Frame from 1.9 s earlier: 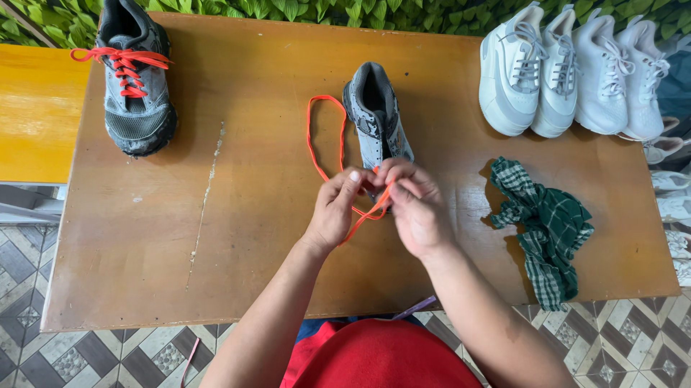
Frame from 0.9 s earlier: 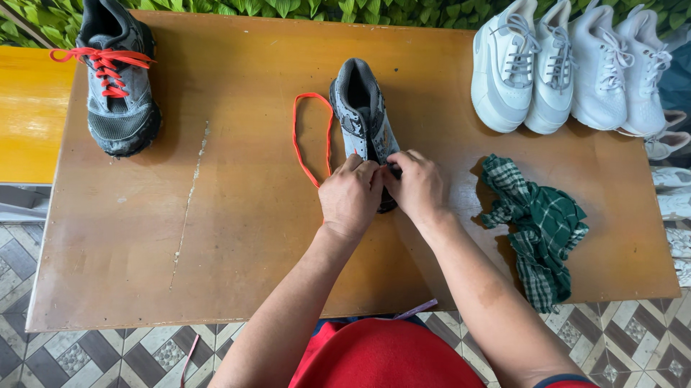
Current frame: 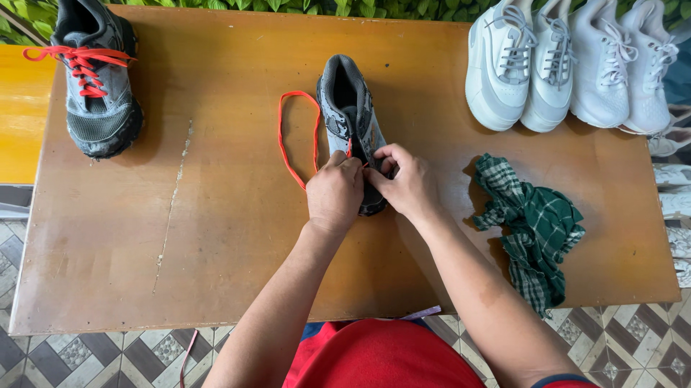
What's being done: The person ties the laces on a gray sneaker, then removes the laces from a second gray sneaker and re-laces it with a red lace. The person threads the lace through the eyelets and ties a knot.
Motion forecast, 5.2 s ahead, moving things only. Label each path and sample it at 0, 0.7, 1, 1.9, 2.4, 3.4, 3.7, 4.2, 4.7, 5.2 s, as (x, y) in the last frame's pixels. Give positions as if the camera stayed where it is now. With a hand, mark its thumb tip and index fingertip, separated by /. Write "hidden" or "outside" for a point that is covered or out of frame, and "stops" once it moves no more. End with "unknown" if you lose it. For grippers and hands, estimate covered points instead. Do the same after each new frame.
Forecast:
gray sneaker: (352, 129) (355, 128) (354, 128) (353, 128) (353, 130) (371, 131) (370, 137) (370, 137) (370, 137) (373, 133)
red shoelace: (309, 162) (310, 161) (309, 160) (308, 164) (309, 166) (360, 196) (362, 182) (326, 175) (325, 176) (361, 168)
left hand: (359, 168)/(356, 172) (365, 167)/(365, 169) (361, 167)/(362, 172) (364, 164)/(365, 161) (369, 169)/(368, 162) (372, 146)/(366, 149) (389, 174)/(384, 169) (386, 172)/(383, 166) (386, 161)/(390, 161) (322, 122)/(327, 119)
right hand: (371, 174)/(380, 160) (383, 163)/(379, 162) (383, 164)/(380, 163) (379, 171)/(377, 151) (382, 163)/(384, 160) (412, 168)/(409, 160) (406, 173)/(416, 147) (397, 174)/(415, 140) (400, 162)/(424, 137) (409, 174)/(436, 138)

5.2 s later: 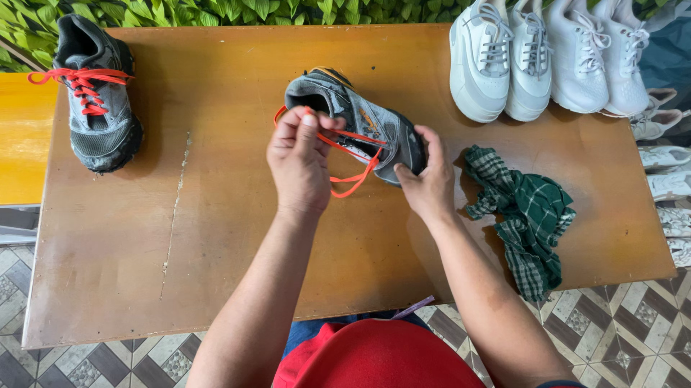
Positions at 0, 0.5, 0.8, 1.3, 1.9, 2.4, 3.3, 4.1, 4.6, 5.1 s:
gray sneaker: (360, 125) (372, 114) (371, 113) (366, 117) (371, 127) (365, 125) (345, 121) stops
red shoelace: (348, 156) (324, 136) (357, 146) (360, 152) (345, 157) (301, 147) (409, 207) (389, 233) (390, 261) (430, 312)
left hand: (309, 114)/(313, 111) (180, 127)/(180, 127) (344, 168)/(322, 135) (375, 156)/(364, 149) (322, 159)/(320, 158) (236, 150)/(235, 153) (407, 229)/(396, 230) (373, 218)/(367, 208) (396, 281)/(407, 287) (436, 332)/(451, 328)
right hand: (397, 164)/(420, 127) (418, 144)/(434, 114) (420, 137)/(434, 109) (417, 149)/(452, 111) (430, 138)/(450, 102) (419, 143)/(429, 114) (410, 168)/(402, 186) (400, 263)/(388, 276) (401, 324)/(383, 329) (459, 368)/(443, 374)

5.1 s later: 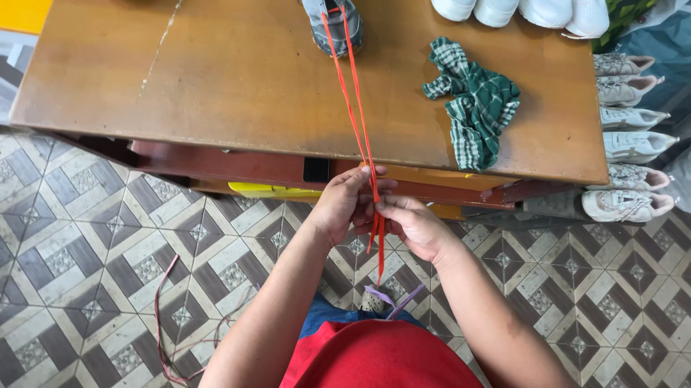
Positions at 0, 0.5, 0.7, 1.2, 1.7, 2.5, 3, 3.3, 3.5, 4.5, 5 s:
red shoelace: (363, 145) (392, 154) (395, 153) (399, 151) (387, 139) (348, 103) (350, 85) (356, 84) (357, 87) (358, 67) (358, 82)
left hand: (366, 169)/(382, 172) (404, 193)/(413, 200) (401, 200)/(402, 212) (426, 217)/(425, 215) (410, 230)/(409, 216) (320, 57)/(316, 47) (322, 16)/outside (321, 21)/(334, 4) (319, 19)/(332, 7) (330, 43)/(329, 52) (348, 77)/(352, 88)
right hand: (381, 202)/(368, 211) (425, 222)/(407, 236) (432, 225)/(411, 240) (434, 207)/(418, 209) (416, 203)/(413, 207) (370, 54)/(372, 52) (350, 21)/(358, 21) (361, 11)/(358, 18) (365, 14)/(360, 23) (375, 27)/(376, 33) (375, 68)/(370, 83)

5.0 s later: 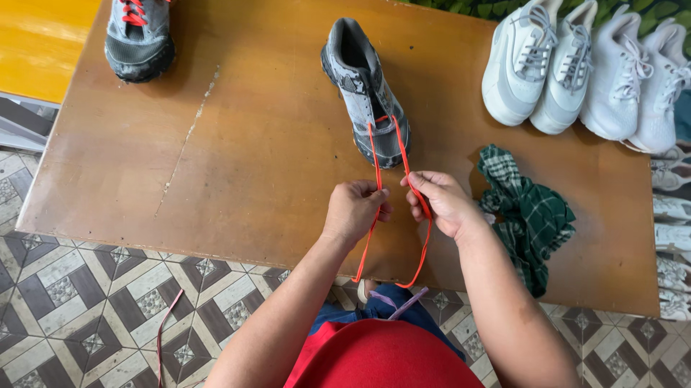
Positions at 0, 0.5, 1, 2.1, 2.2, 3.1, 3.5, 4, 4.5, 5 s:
red shoelace: (395, 194) (408, 217) (419, 275) (432, 353) (434, 355) (525, 344) (524, 336) (488, 329) (441, 249) (448, 172)
left hand: (385, 188)/(387, 196) (406, 251)/(412, 255) (421, 319)/(427, 319) outside outside outside outside (497, 345)/(490, 336) (435, 260)/(432, 251) (401, 189)/(400, 182)
right hand: (412, 174)/(406, 186) (428, 244)/(418, 252) (437, 308)/(425, 313) outside outside (546, 379)/(530, 378) (547, 367)/(538, 374) (507, 338)/(497, 337) (445, 244)/(439, 246) (480, 168)/(478, 163)

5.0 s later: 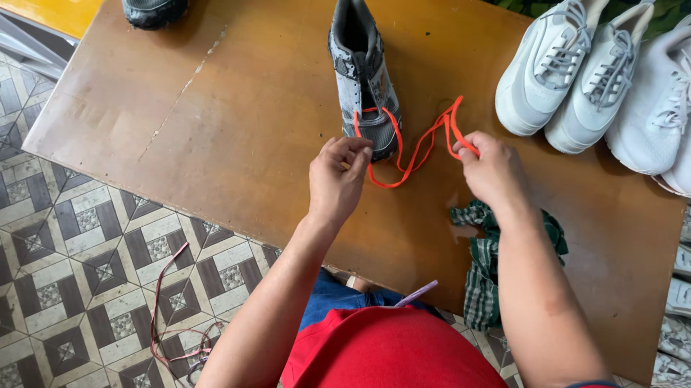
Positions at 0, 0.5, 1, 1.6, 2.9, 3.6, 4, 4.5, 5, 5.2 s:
red shoelace: (426, 145) (430, 120) (392, 120) (351, 119) (260, 75) (251, 101) (260, 100) (268, 100) (271, 97) (279, 80)
left hand: (368, 154)/(369, 147) (350, 132)/(357, 125) (342, 134)/(349, 128) (305, 138)/(307, 132) (168, 79)/(185, 84) (189, 40)/(205, 53) (208, 31)/(224, 44) (207, 23)/(225, 35) (259, 130)/(277, 129) (265, 126)/(277, 122)
right hand: (464, 148)/(465, 142) (367, 173)/(385, 160) (395, 118)/(403, 113) (360, 95)/(361, 88) (289, 66)/(296, 52) (221, 104)/(233, 108) (223, 105)/(238, 93) (224, 107)/(235, 112) (240, 67)/(240, 67) (287, 54)/(279, 43)

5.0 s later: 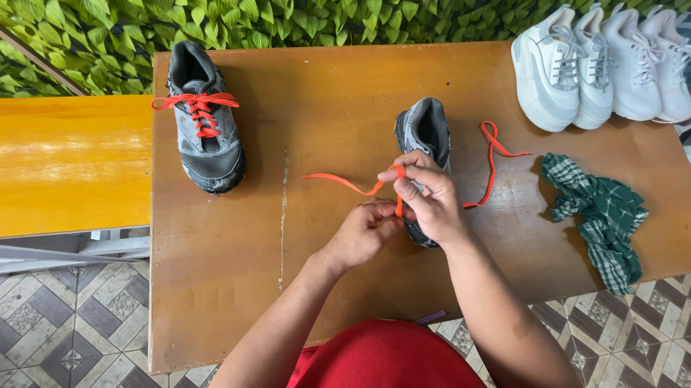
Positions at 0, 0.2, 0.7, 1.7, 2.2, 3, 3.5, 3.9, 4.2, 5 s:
red shoelace: (416, 194) (429, 178) (424, 183) (419, 196) (433, 185) (415, 186) (414, 198) (417, 202) (431, 205) (402, 200)
left hand: (399, 225)/(412, 217) (408, 220)/(412, 211) (396, 193)/(403, 194) (389, 193)/(394, 200) (378, 212)/(380, 219) (387, 209)/(381, 182) (399, 203)/(406, 200) (360, 188)/(357, 190) (412, 217)/(412, 195) (426, 199)/(424, 192)
right hand: (397, 182)/(386, 180) (467, 160)/(451, 152) (398, 187)/(398, 198) (407, 182)/(379, 199) (484, 150)/(463, 155) (433, 164)/(408, 169) (405, 191)/(381, 183) (425, 189)/(418, 180) (435, 210)/(441, 202) (439, 194)/(438, 176)

